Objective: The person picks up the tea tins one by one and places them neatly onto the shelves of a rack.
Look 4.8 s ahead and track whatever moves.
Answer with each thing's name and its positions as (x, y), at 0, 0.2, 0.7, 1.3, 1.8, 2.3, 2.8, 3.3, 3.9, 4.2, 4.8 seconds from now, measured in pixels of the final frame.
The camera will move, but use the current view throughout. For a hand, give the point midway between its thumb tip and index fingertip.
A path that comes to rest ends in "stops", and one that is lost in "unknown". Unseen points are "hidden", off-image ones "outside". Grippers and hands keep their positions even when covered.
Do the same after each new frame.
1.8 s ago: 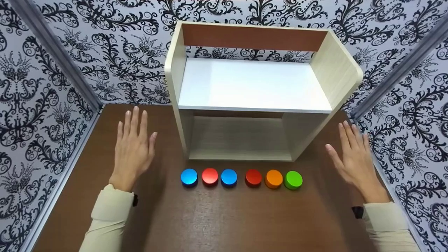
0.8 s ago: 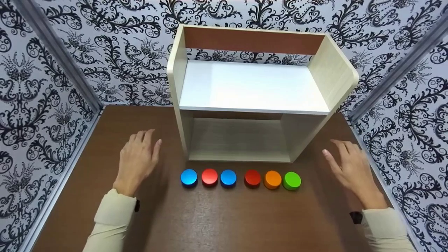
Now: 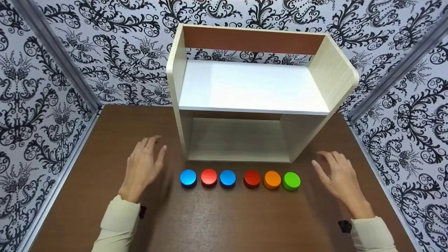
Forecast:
left hand: (164, 144) (165, 138) (164, 115) (165, 85) (174, 72) (175, 68) stops
right hand: (318, 161) (314, 162) (305, 166) (296, 171) (294, 174) (293, 175) (294, 175) (295, 176) (296, 181) stops

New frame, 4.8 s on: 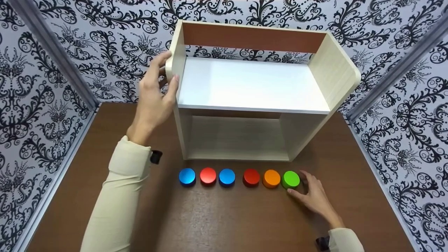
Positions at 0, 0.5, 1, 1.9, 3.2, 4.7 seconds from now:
green tea tin: (290, 180) (290, 180) (290, 180) (293, 182) (291, 169) (280, 154)
right hand: (295, 182) (290, 182) (288, 182) (290, 183) (287, 172) (276, 158)

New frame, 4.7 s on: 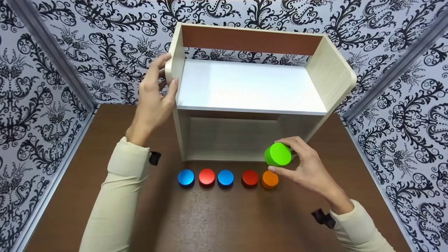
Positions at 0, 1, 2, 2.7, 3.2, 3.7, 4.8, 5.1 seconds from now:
green tea tin: (278, 155) (262, 138) (250, 116) (237, 101) (228, 94) (219, 89) (212, 88) (211, 87)
right hand: (274, 159) (257, 143) (246, 120) (231, 105) (224, 98) (215, 93) (209, 91) (208, 91)

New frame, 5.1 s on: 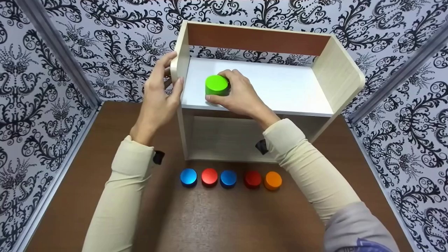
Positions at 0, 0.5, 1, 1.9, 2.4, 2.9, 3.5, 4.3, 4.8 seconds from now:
right hand: (213, 90) (212, 90) (212, 89) (223, 87) (235, 89) (245, 96) (256, 113) (261, 139) (262, 153)

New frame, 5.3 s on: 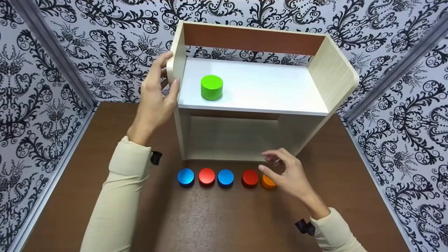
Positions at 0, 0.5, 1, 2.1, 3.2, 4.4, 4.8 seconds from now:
right hand: (262, 165) (265, 171) (271, 175) (271, 183) (267, 181) (269, 179) (268, 175)

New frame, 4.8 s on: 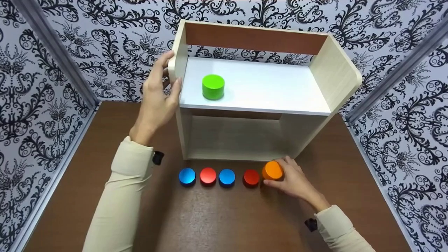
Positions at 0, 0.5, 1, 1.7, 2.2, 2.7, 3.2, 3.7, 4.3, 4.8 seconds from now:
orange tea tin: (272, 172) (272, 167) (270, 160) (271, 151) (270, 139) (271, 119) (269, 103) (264, 93) (259, 92) (255, 91)
right hand: (269, 175) (268, 172) (266, 165) (267, 156) (266, 144) (266, 125) (264, 109) (260, 99) (255, 97) (253, 97)

